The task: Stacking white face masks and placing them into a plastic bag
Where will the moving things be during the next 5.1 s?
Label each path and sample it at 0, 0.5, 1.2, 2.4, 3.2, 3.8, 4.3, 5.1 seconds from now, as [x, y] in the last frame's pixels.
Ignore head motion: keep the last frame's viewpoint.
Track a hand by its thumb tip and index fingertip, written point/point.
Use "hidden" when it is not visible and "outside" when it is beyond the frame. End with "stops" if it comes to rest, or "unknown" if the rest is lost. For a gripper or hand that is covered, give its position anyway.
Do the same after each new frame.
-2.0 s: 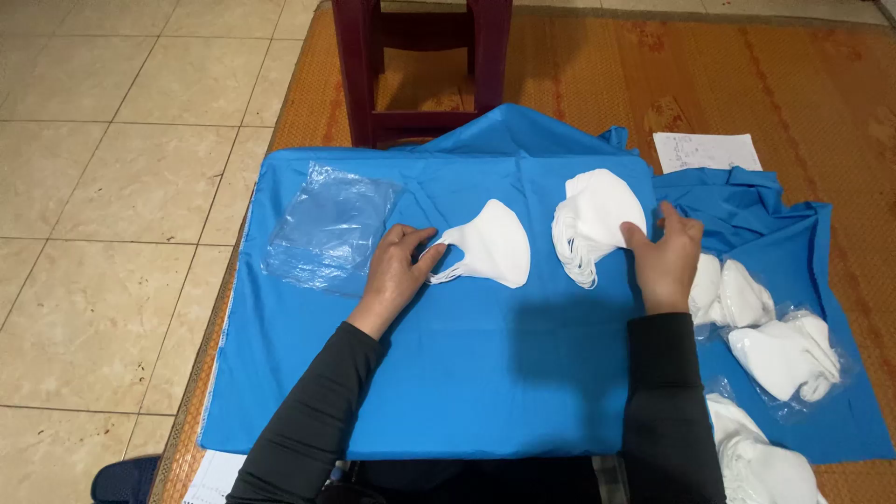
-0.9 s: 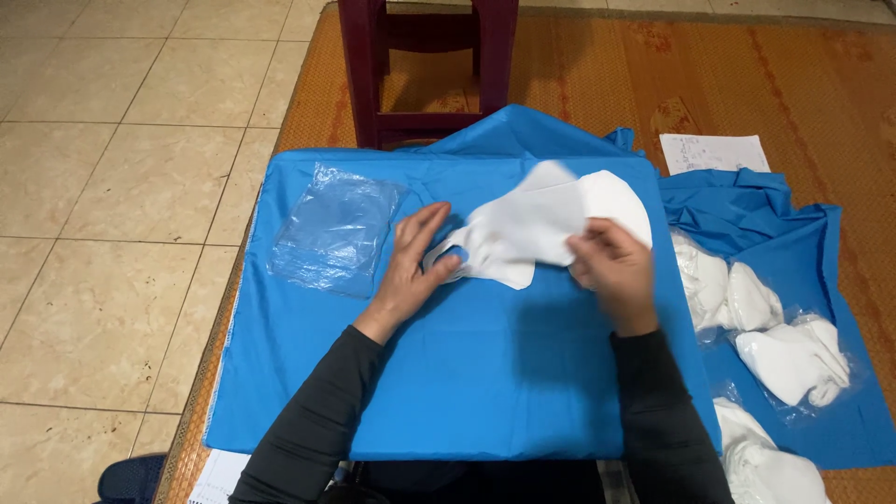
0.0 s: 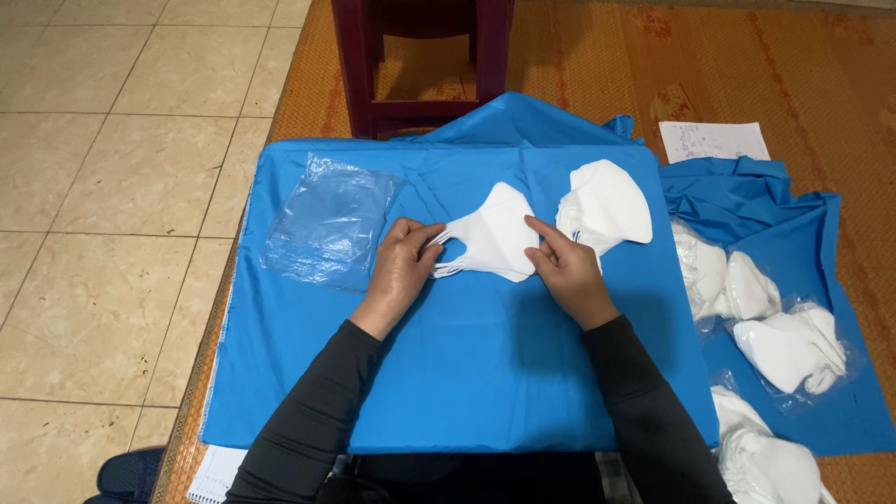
white face mask: [613, 203] [613, 203] [613, 203] [617, 195] [500, 227] [495, 236] stops
right hand: [532, 251]/[528, 219] [527, 255]/[521, 231] [632, 217]/[669, 197] [655, 204]/[662, 200] [538, 242]/[541, 206] [528, 253]/[517, 230] [534, 243]/[531, 228] [632, 219]/[650, 208]

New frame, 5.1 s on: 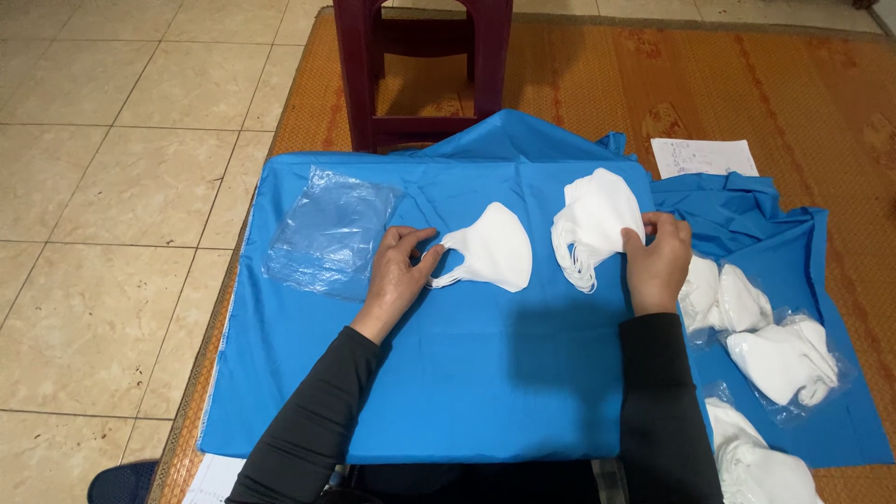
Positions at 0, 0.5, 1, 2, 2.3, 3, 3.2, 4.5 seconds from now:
white face mask: [606, 210] [608, 210] [551, 212] [494, 244] stops
left hand: [439, 248]/[432, 233] [440, 250]/[432, 234] [449, 249]/[434, 208] [436, 255]/[438, 236] [439, 262]/[439, 240] [444, 261]/[435, 236] stops
right hand: [626, 232]/[643, 222] [640, 220]/[642, 217] [592, 233]/[597, 213] [526, 259]/[522, 229] [530, 259]/[525, 231] [549, 246]/[548, 227] [617, 230]/[642, 206] [637, 231]/[645, 219]

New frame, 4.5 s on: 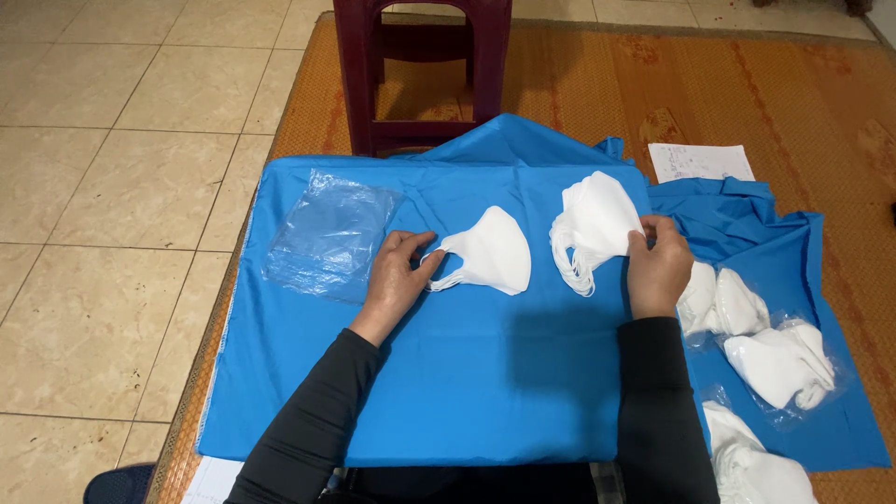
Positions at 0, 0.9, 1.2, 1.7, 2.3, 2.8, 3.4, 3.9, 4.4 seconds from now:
white face mask: [603, 214] [495, 229] [498, 232] [493, 245] stops
left hand: [440, 254]/[431, 236] [452, 256]/[447, 222] [435, 250]/[437, 225] [436, 262]/[439, 242] [434, 260]/[436, 245] [438, 264]/[438, 245] [448, 261]/[438, 234] stops
right hand: [635, 233]/[642, 222] [534, 252]/[536, 225] [535, 253]/[539, 217] [529, 261]/[524, 228] [524, 263]/[518, 237] [526, 266]/[519, 241] [556, 243]/[556, 221] [615, 239]/[637, 225] [628, 237]/[639, 223]

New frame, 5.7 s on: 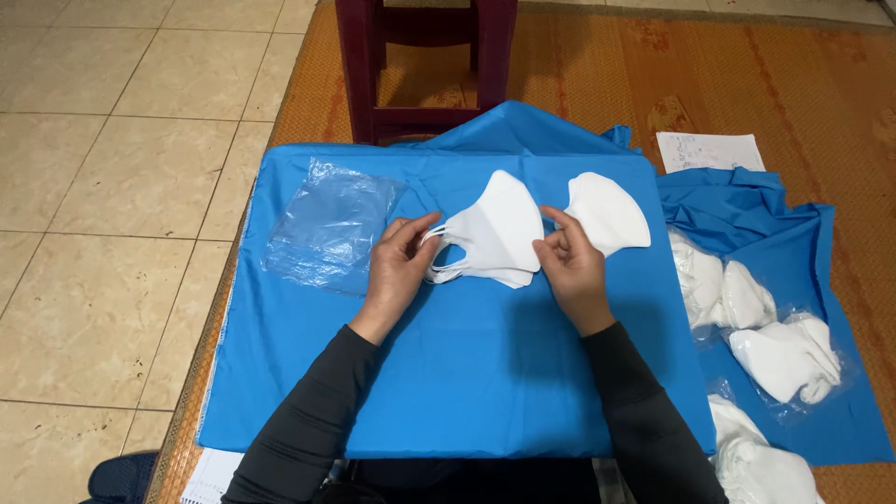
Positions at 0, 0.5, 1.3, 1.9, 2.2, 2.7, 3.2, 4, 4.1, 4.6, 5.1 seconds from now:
white face mask: [500, 224] [497, 240] [499, 245] [499, 245] [499, 245] [499, 245] [499, 245] hidden hidden hidden hidden
white face mask: [610, 211] [610, 211] [610, 211] [610, 211] [608, 211] [605, 210] [533, 209] [498, 235] stops
left hand: [436, 242]/[438, 216] [439, 254]/[440, 231] [442, 254]/[437, 230] [439, 236]/[434, 223] [438, 237]/[434, 224] [438, 238]/[434, 225] [470, 268]/[451, 203] [439, 245]/[443, 223] [438, 249]/[443, 227] [435, 253]/[443, 233] [447, 251]/[441, 227]
right hand: [540, 242]/[545, 209] [535, 253]/[527, 227] [578, 229]/[573, 214] [620, 231]/[645, 213] [622, 232]/[652, 209] [649, 224]/[652, 216] [578, 232]/[584, 218] [539, 254]/[530, 224] [537, 256]/[527, 226] [536, 263]/[523, 242] [608, 225]/[605, 204]

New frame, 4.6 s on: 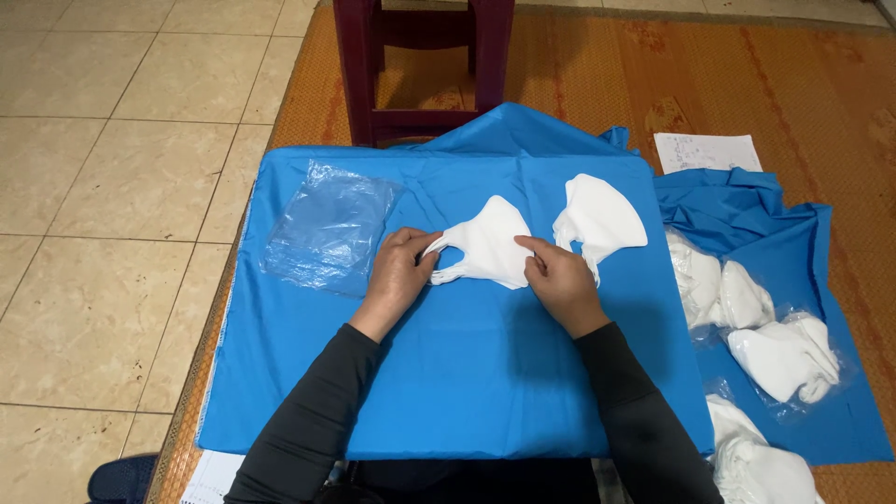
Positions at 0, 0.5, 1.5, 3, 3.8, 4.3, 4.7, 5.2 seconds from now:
white face mask: [605, 214] [605, 214] [600, 211] [595, 214] [598, 213] [585, 200] [507, 221] [495, 234]
left hand: [432, 255]/[440, 234] [444, 252]/[438, 228] [443, 248]/[436, 227] [443, 254]/[437, 228] [442, 255]/[436, 229] [447, 249]/[437, 224] [462, 263]/[450, 209] [438, 248]/[440, 225]
right hand: [533, 263]/[520, 242] [604, 225]/[601, 204] [634, 228]/[642, 211] [608, 232]/[632, 219] [628, 222]/[637, 205] [628, 209]/[631, 205] [551, 244]/[554, 217] [532, 258]/[522, 226]

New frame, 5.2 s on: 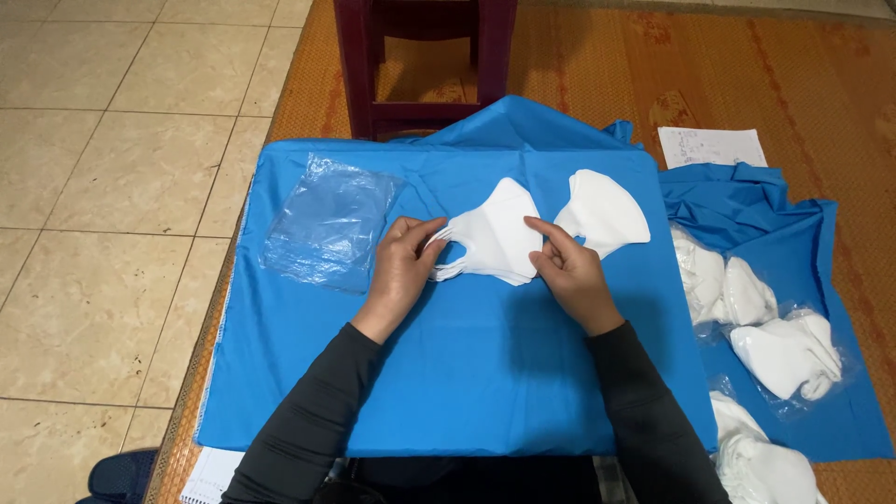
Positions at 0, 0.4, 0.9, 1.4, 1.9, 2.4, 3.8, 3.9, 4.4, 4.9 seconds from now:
white face mask: [608, 210] [608, 210] [608, 210] [608, 210] [604, 208] [604, 207] [498, 236] stops
right hand: [537, 254]/[527, 221] [534, 257]/[521, 230] [549, 247]/[540, 228] [621, 227]/[659, 198] [618, 230]/[645, 201] [634, 216]/[642, 212] [537, 252]/[524, 226] [536, 251]/[521, 228] [604, 221]/[605, 200] [618, 229]/[650, 202]

